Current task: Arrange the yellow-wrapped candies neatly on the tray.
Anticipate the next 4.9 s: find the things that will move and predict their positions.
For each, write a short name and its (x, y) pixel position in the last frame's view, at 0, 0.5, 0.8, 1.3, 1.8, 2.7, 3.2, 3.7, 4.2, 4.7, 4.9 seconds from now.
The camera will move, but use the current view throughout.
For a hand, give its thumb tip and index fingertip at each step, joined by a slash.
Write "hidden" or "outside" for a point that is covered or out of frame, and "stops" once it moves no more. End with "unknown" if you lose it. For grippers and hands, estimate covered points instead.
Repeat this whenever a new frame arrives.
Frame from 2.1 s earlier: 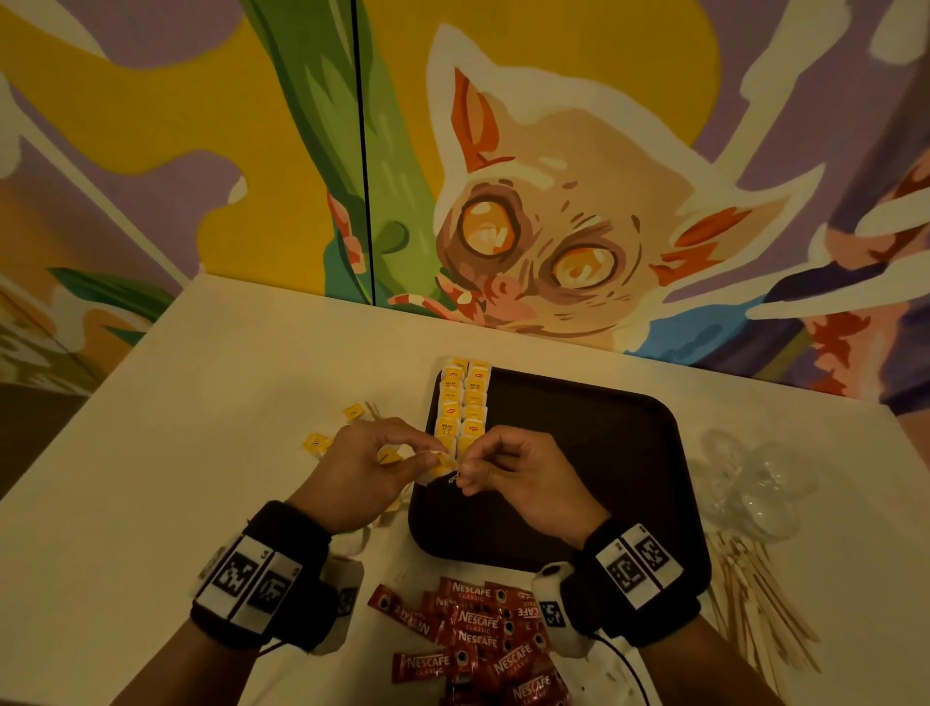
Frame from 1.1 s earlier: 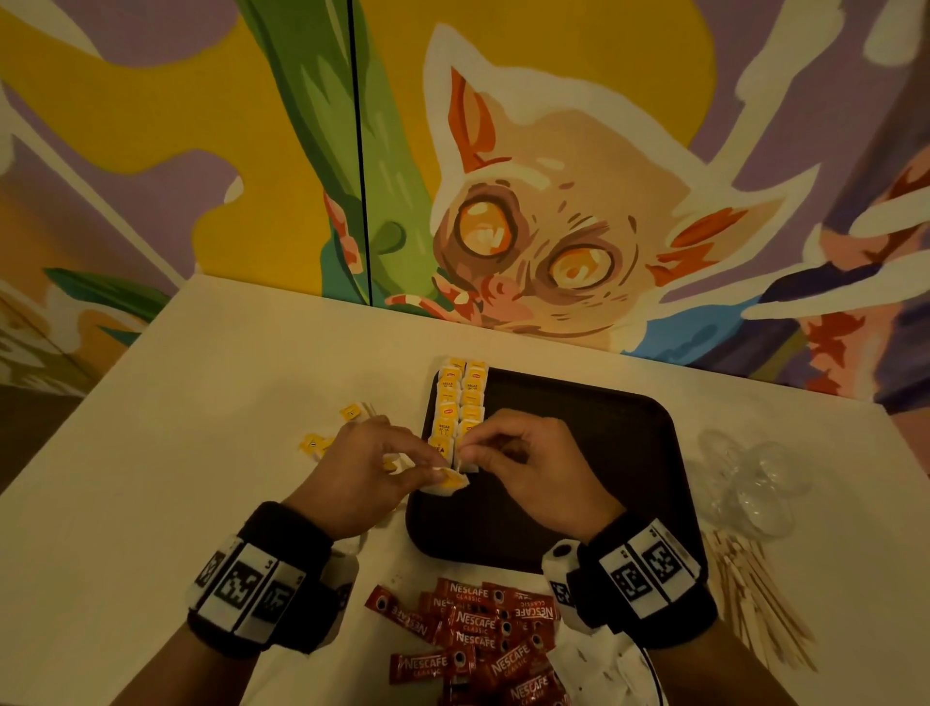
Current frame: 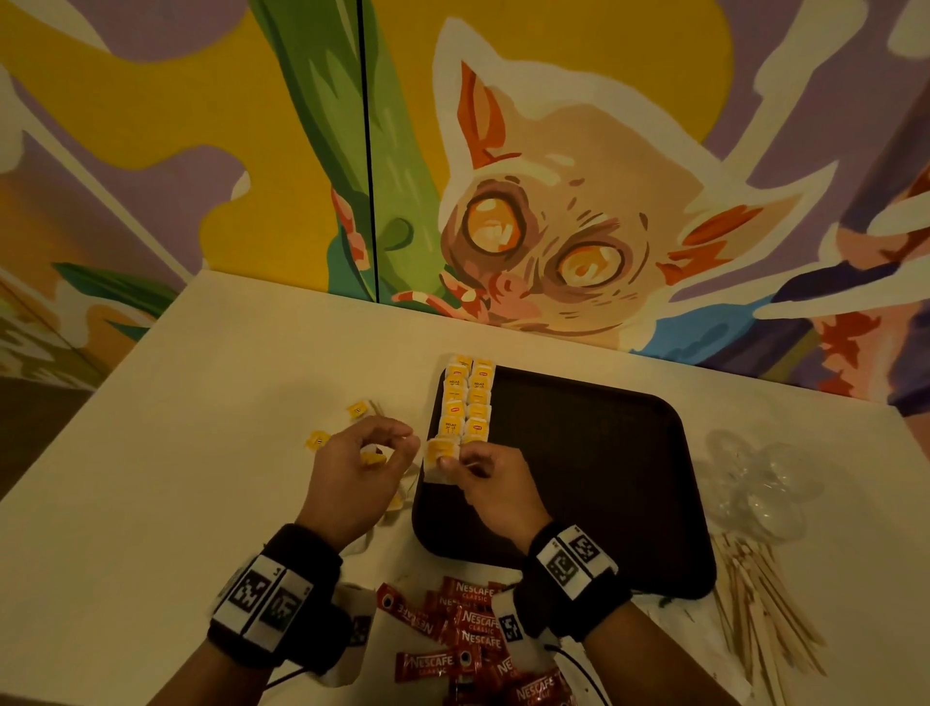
white tea bag with yellow tag: (375, 456) (363, 475) (364, 477) (369, 473) (398, 481) (437, 445) (437, 462) (441, 476) (449, 482) (460, 453) (456, 444)
left hand: (413, 438)/(413, 433) (395, 459)/(397, 458) (396, 461)/(397, 459) (346, 410)/(399, 443) (383, 401)/(440, 432) (429, 444)/(437, 438) (434, 456)/(443, 454) (438, 457)/(445, 452) (448, 466)/(456, 464) (451, 434)/(456, 428) (444, 423)/(447, 415)
right hand: (443, 456)/(439, 462) (449, 471)/(448, 473) (453, 474)/(456, 467) (447, 463)/(456, 463) (394, 492)/(387, 453) (448, 451)/(448, 440) (448, 461)/(450, 453) (466, 460)/(466, 456) (477, 472)/(467, 471) (464, 447)/(452, 442) (466, 444)/(451, 445)

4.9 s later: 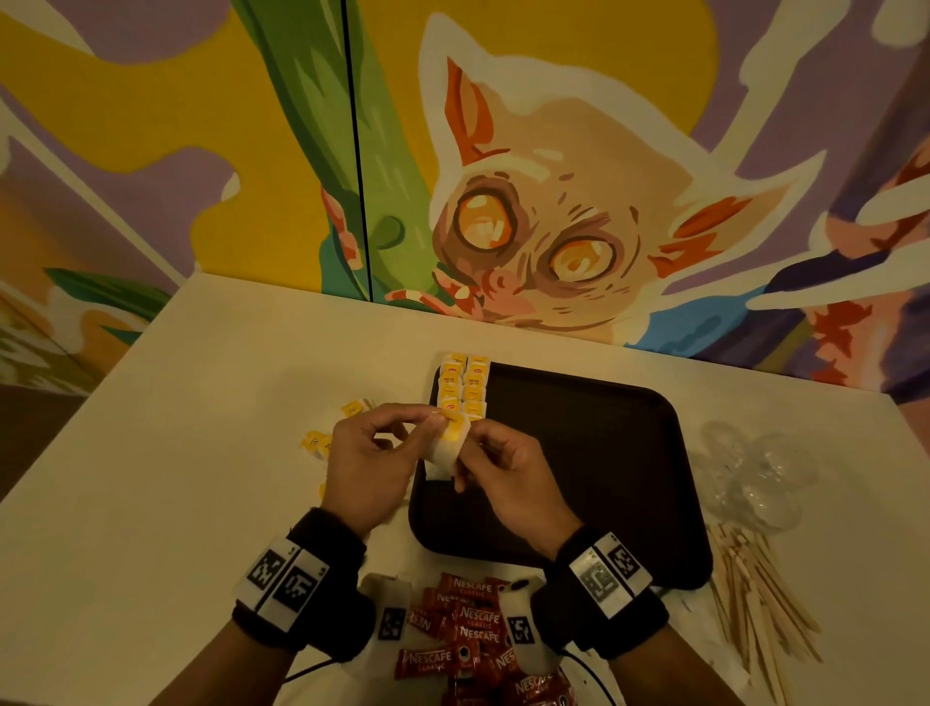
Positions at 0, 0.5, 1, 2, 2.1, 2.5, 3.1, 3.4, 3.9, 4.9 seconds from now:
white tea bag with yellow tag: (448, 440) (460, 442) (466, 461) stops
white tea bag with yellow tag: hidden hidden hidden hidden hidden (356, 505) (385, 500) (390, 490) (382, 469) (384, 472)
left hand: (437, 420)/(439, 412) (413, 435)/(415, 433) (363, 491)/(365, 491) (356, 525)/(345, 496) (350, 518)/(343, 510) (332, 523)/(314, 509) (348, 483)/(347, 475) (349, 485)/(342, 480) (345, 468)/(328, 479) (362, 437)/(372, 455)
right hand: (459, 440)/(444, 441) (462, 442)/(459, 451) (464, 464)/(473, 467) (381, 522)/(373, 481) (382, 518)/(374, 487) (365, 507)/(371, 519) (382, 502)/(380, 495) (386, 491)/(383, 478) (374, 468)/(367, 470) (392, 464)/(392, 457)

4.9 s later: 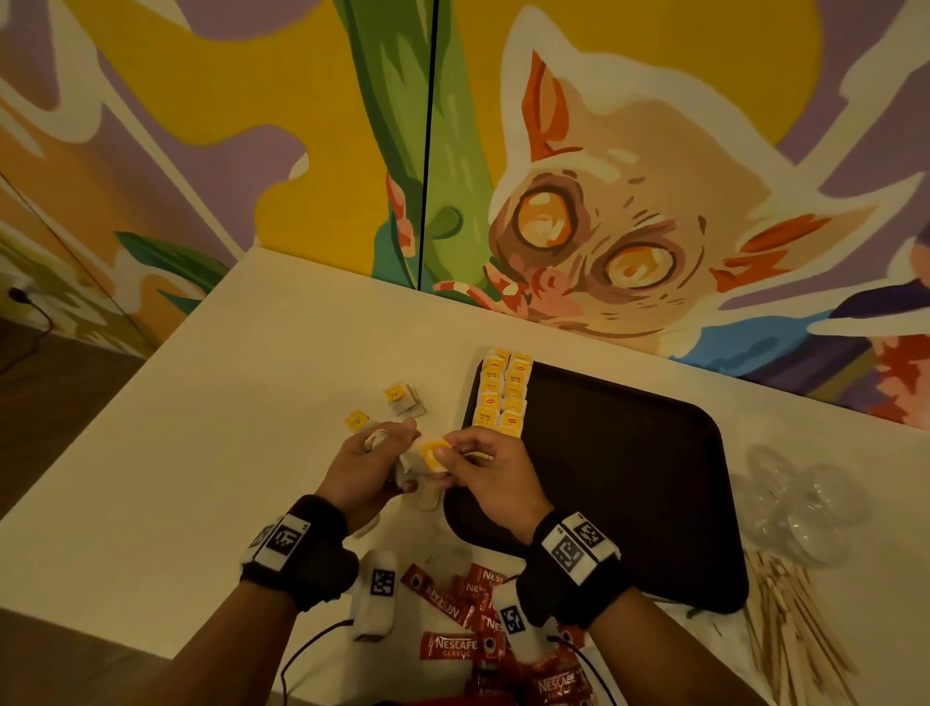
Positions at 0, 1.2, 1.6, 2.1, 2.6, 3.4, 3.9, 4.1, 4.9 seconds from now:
white tea bag with yellow tag: (430, 457) (466, 474) (471, 475) (490, 447) (476, 437) (473, 471) (472, 469) (472, 469) hidden
white tea bag with yellow tag: hidden hidden hidden hidden hidden (399, 455) (419, 478) (417, 476) (430, 484)
left hand: (412, 421)/(419, 440) (466, 465)/(464, 462) (468, 467)/(466, 467) (478, 428)/(483, 434) (469, 423)/(469, 424) (433, 440)/(431, 454) (421, 425)/(438, 453) (418, 425)/(437, 453) (435, 445)/(447, 464)
right hand: (439, 451)/(440, 444) (476, 478)/(464, 470) (501, 463)/(489, 458) (491, 448)/(482, 432) (481, 449)/(475, 463) (478, 471)/(482, 472) (481, 474)/(488, 471) (486, 459)/(494, 462) (448, 483)/(457, 474)

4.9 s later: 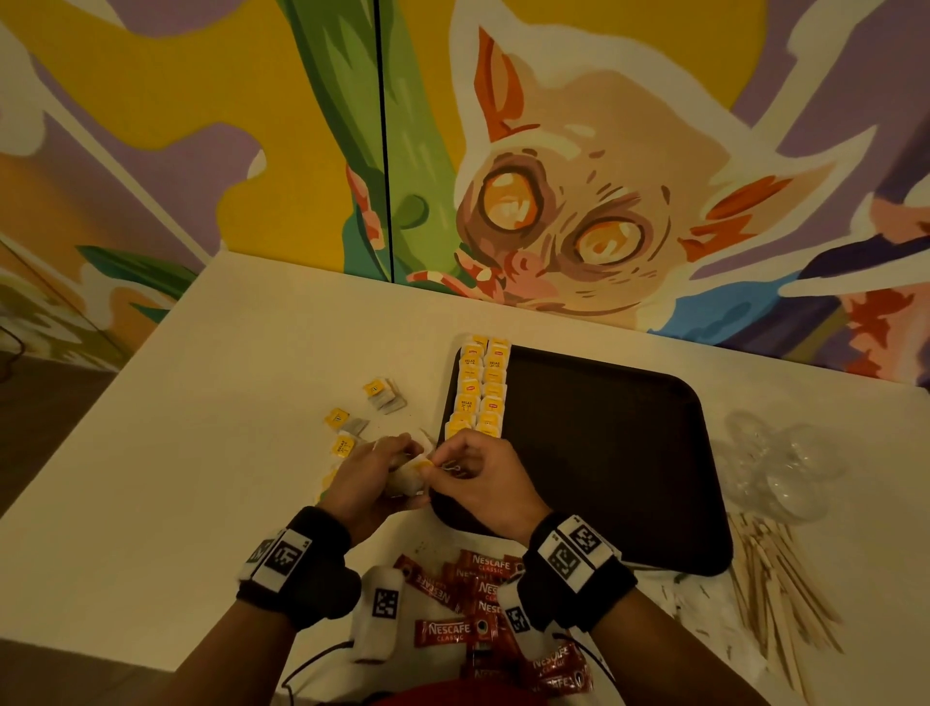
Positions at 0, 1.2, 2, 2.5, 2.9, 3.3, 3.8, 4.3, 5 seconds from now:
white tea bag with yellow tag: (408, 475) (450, 462) (463, 443) (466, 437) (484, 466) (484, 460) (485, 458) (483, 448) (483, 422)
white tea bag with yellow tag: hidden (404, 454) (405, 428) (402, 432) (391, 448) (389, 451) (388, 450) (385, 450) (380, 453)
left hand: (412, 436)/(426, 453) (440, 459)/(445, 453) (455, 430)/(455, 423) (443, 427)/(442, 429) (418, 433)/(426, 446) (415, 437)/(424, 452) (414, 438)/(422, 451) (412, 437)/(419, 452) (405, 439)/(413, 457)
right hand: (426, 471)/(434, 462) (462, 459)/(455, 454) (469, 437)/(458, 435) (467, 437)/(465, 442) (486, 466)/(490, 469) (489, 460)/(500, 454) (482, 459)/(496, 447) (483, 449)/(497, 438) (449, 459)/(488, 404)

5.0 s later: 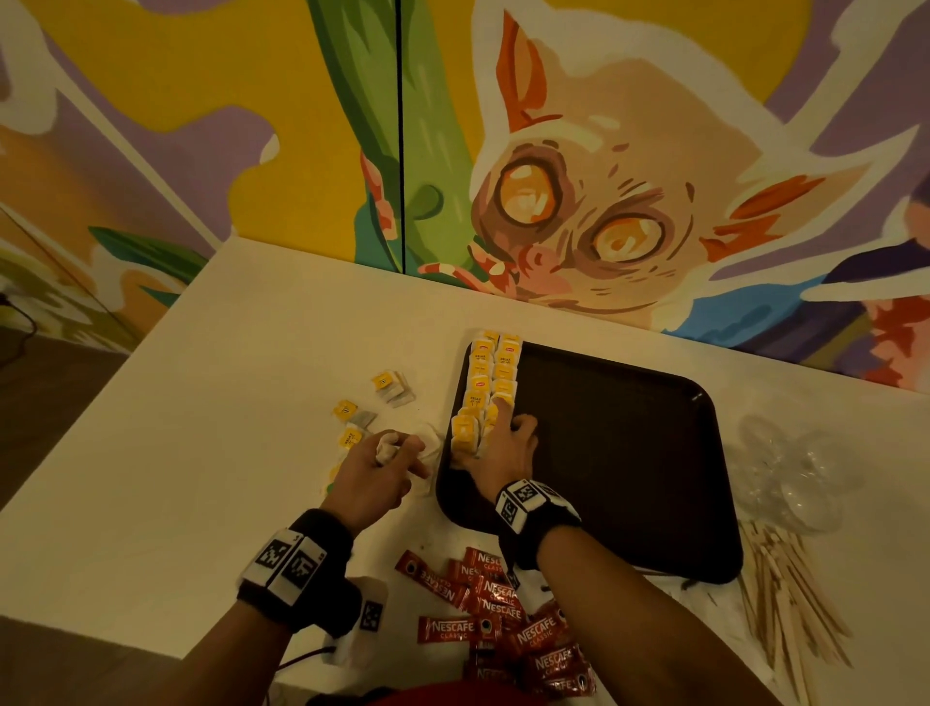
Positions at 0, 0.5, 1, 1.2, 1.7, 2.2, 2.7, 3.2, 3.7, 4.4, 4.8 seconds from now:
white tea bag with yellow tag: (388, 448) (380, 445) (390, 449) (389, 446) (392, 446) (457, 436) (452, 445) (456, 475) (455, 467) (460, 456) (466, 450)
white tea bag with yellow tag: hidden hidden hidden hidden hidden (432, 459) (404, 453) (403, 435) (397, 433) (403, 429) (409, 430)
left hand: (414, 436)/(422, 453) (407, 434)/(417, 449) (416, 435)/(425, 454) (416, 436)/(423, 453) (421, 441)/(425, 451) (456, 467)/(459, 457) (431, 476)/(446, 442) (456, 448)/(460, 446) (455, 450)/(455, 442) (460, 443)/(453, 442) (463, 440)/(448, 452)
right hand: (456, 455)/(498, 401) (465, 438)/(506, 392) (493, 430)/(501, 418) (494, 417)/(506, 403) (496, 409)/(500, 391) (441, 445)/(427, 417) (470, 450)/(466, 440) (467, 459)/(464, 452) (464, 458)/(450, 435) (478, 437)/(476, 432) (485, 430)/(494, 410)

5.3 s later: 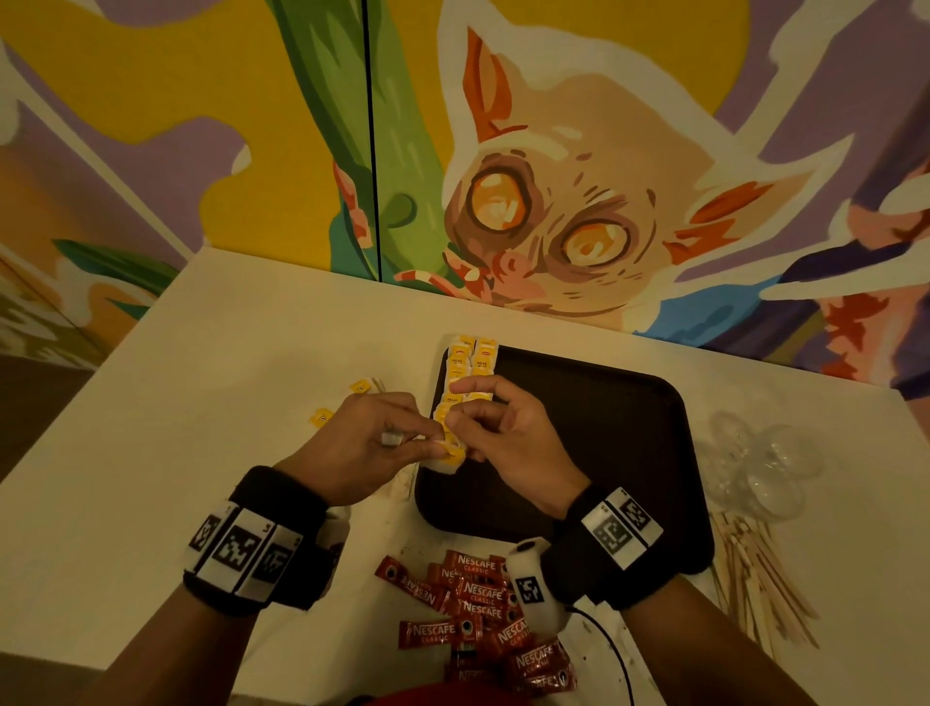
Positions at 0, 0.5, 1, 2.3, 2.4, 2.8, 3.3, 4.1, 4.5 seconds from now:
white tea bag with yellow tag: (391, 437) (387, 423) (386, 440) (386, 448) (390, 448) (392, 460) (434, 426) (435, 433) (442, 443)
left hand: (445, 446)/(455, 442) (447, 419)/(448, 419) (428, 435)/(424, 439) (416, 481)/(411, 389) (417, 484)/(412, 386) (422, 480)/(412, 393) (427, 421)/(429, 429) (430, 418)/(440, 414) (433, 429)/(444, 427)
right hand: (449, 417)/(450, 391) (453, 426)/(438, 419) (442, 447)/(437, 450) (436, 423)/(433, 418) (410, 438)/(408, 420) (401, 456)/(402, 449) (441, 435)/(446, 440) (449, 416)/(443, 407) (477, 416)/(454, 418)

